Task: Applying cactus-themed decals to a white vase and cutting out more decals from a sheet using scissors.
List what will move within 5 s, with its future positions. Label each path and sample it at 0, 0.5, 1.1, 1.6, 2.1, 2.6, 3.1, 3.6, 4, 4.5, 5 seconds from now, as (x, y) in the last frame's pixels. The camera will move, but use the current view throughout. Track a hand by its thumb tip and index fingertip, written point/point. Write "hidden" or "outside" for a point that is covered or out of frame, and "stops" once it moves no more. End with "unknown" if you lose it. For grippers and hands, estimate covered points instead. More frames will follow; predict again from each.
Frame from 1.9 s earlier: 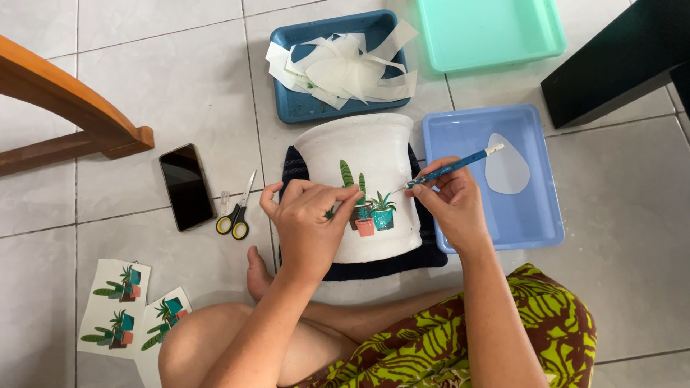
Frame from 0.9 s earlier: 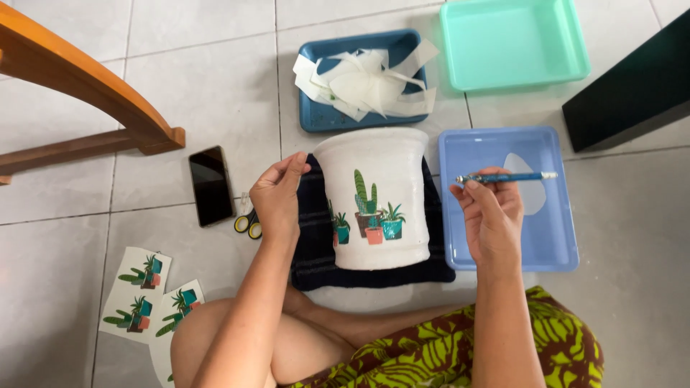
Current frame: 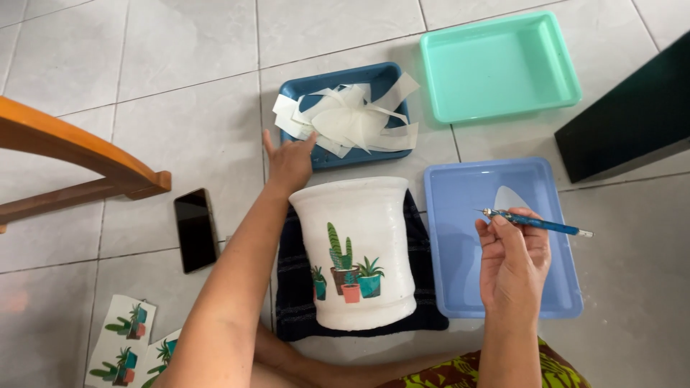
blue craft knife: (536, 223) (541, 223) (544, 213) (542, 251) outside (315, 296) hidden hidden hidden hidden (293, 251)
translucent teardrop-shaped backing paper: (511, 207) (511, 207) (511, 207) (511, 207) (511, 207) (511, 207) (511, 207) (542, 204) (534, 210) (535, 211) (455, 161)
left hand: (305, 152)/(312, 139) (315, 136)/(318, 118) (333, 107)/(321, 105) (287, 219)/(296, 217) (360, 278)/(351, 269) (306, 295)/(318, 285) (296, 294)/(303, 272) (297, 295)/(305, 287) (313, 288)/(313, 295) (311, 287)/(313, 284) (306, 278)/(304, 270)
right hand: (499, 218)/(515, 212) (510, 219)/(522, 210) (511, 214)/(521, 205) (543, 234)/(548, 221) outside/(315, 382) (333, 301)/(327, 292) (439, 342)/(441, 342) (533, 226)/(551, 227) (535, 241)/(548, 243) (528, 239)/(545, 244) (484, 159)/(494, 161)

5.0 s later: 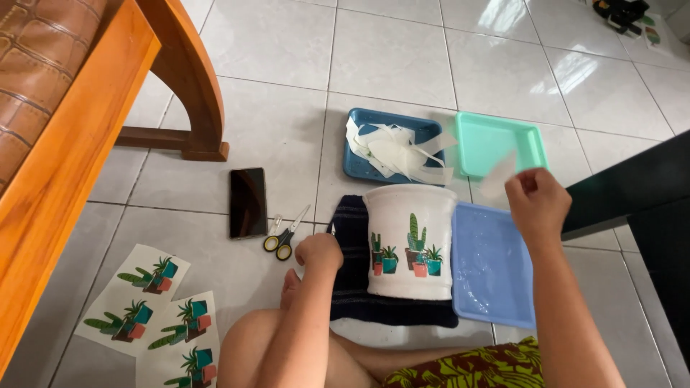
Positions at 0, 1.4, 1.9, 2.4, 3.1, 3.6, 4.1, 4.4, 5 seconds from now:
blue craft knife: (331, 230) (347, 256) stops
black and yellow scissors: (286, 237) (286, 237) (286, 237) (286, 237) (307, 236) (310, 243) (314, 249) (412, 288) (492, 266)
translucent teardrop-shaped backing paper: (499, 179) (415, 137) hidden hidden hidden hidden hidden hidden hidden
cactus decal sheet: (134, 297) (134, 297) (134, 297) (134, 297) (165, 288) (164, 290) (163, 292) (208, 248) (435, 221)
left hand: (327, 260)/(322, 255) (424, 164)/(423, 168) unknown
right hand: (516, 182)/(519, 186) (418, 153)/(417, 146) unknown

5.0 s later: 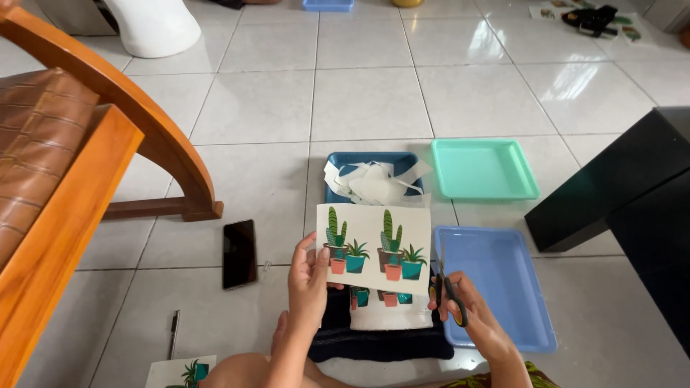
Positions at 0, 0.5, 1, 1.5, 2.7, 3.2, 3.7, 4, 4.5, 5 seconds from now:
black and yellow scissors: (443, 285) (442, 286) (438, 289) (443, 288) (432, 280) (394, 167) (392, 155) (418, 265) (433, 273) (431, 275)
cactus decal sheet: (373, 248) (373, 252) (373, 259) (384, 270) (365, 248) (315, 215) (322, 213) (350, 235) (376, 257) (373, 255)
left hand: (324, 252)/(319, 234) (327, 253)/(322, 233) (326, 258)/(323, 236) (335, 261)/(333, 240) (341, 264)/(333, 239) (299, 238)/(284, 225) (310, 240)/(294, 222) (327, 251)/(320, 227) (349, 266)/(347, 242) (347, 264)/(345, 240)
right hand: (448, 300)/(438, 291) (445, 307)/(437, 297) (442, 312)/(440, 301) (447, 311)/(443, 275) (437, 302)/(433, 274) (405, 161)/(405, 166) (408, 159)/(402, 153) (439, 280)/(422, 266) (443, 293)/(425, 273) (438, 293)/(426, 275)

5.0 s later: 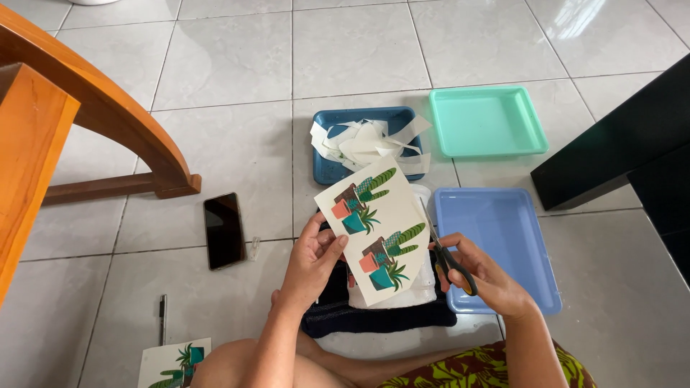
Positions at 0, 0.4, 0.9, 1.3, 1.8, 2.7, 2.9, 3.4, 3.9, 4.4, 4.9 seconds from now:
black and yellow scissors: (442, 253) (445, 264) (438, 288) (432, 287) (403, 268) (402, 267) (403, 268) (404, 262) (399, 258) (396, 265) (401, 266)
cactus decal sheet: (374, 230) (371, 232) (369, 242) (374, 239) (369, 203) (388, 229) (388, 242) (389, 243) (411, 213) (420, 222) (228, 286)
cut-out cactus decal: hidden hidden hidden hidden hidden hidden hidden hidden (340, 234) (400, 198) (173, 271)
left hand: (345, 241)/(341, 213) (334, 231)/(332, 211) (331, 232)/(336, 217) (320, 228)/(333, 210) (343, 237)/(348, 235) (359, 257)/(360, 264) (364, 266)/(367, 267) (367, 269)/(372, 270) (345, 246)/(348, 243) (398, 188)/(387, 202) (175, 279)/(180, 287)
right hand: (448, 270)/(432, 248) (455, 287)/(442, 266) (457, 314)/(439, 291) (446, 312)/(433, 292) (408, 292)/(406, 246) (406, 289)/(398, 248) (409, 284)/(394, 268) (407, 274)/(394, 264) (404, 265)/(389, 264) (402, 268)/(388, 275) (407, 277)/(388, 272)

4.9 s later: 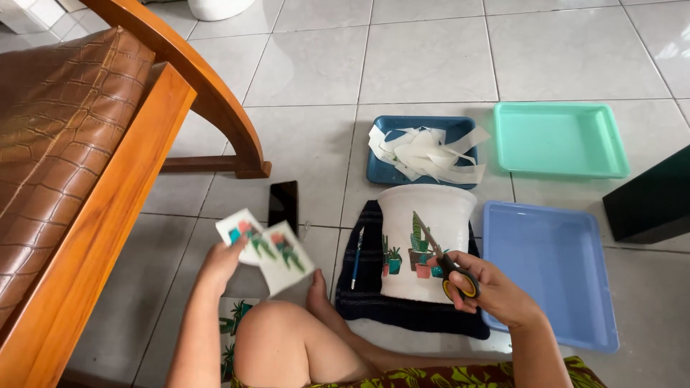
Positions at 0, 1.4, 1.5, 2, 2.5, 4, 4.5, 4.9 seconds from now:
black and yellow scissors: (444, 262) (472, 253) (473, 256) (475, 275) (487, 256) (487, 248) (491, 246) (517, 136)
cactus decal sheet: (286, 257) (285, 279) stops
cut-out cactus decal: (245, 235) (435, 244) (432, 246) (422, 257) (437, 221) (435, 215) (431, 204) (367, 185)
left hand: (246, 241)/(249, 249) (423, 232)/(433, 219) (422, 233)/(429, 222) (416, 246)/(420, 240) (421, 229)/(424, 216) (418, 217)/(422, 218) (409, 200)/(414, 200) (357, 181)/(355, 192)
right hand: (449, 273)/(431, 266) (479, 274)/(463, 269) (478, 279)/(461, 269) (481, 301)/(467, 288) (484, 283)/(478, 268) (488, 268)/(486, 226) (492, 265)/(492, 230) (539, 139)/(527, 125)

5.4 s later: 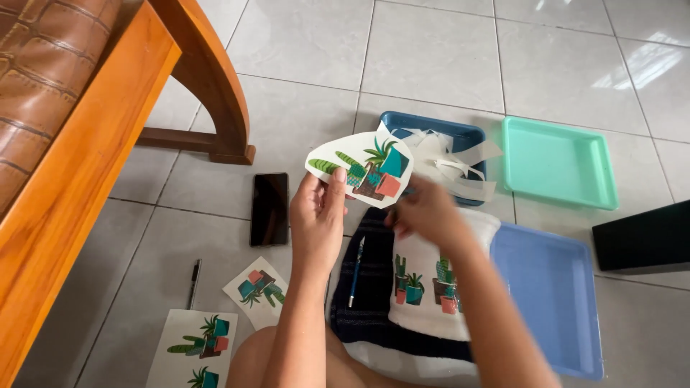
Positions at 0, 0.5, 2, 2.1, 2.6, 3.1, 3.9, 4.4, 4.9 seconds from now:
blue craft knife: (356, 272) (356, 272) (351, 234) (344, 232) (345, 238) (342, 255) stops
black and yellow scissors: (397, 211) hidden (329, 273) stops
cut-out cactus decal: (362, 169) (373, 186) (532, 279) (532, 280) (535, 283) (529, 279) (519, 277) stops
left hand: (344, 174)/(349, 174) (353, 178)/(350, 206) (352, 257)/(345, 256) (346, 253)/(337, 253) (348, 254)/(334, 250) outside outside stops
right hand: (395, 201)/(397, 192) (364, 215)/(350, 217) (514, 291)/(525, 270) (510, 287)/(524, 270) (505, 284)/(523, 271) (515, 291)/(524, 268) (500, 286)/(519, 268) stops

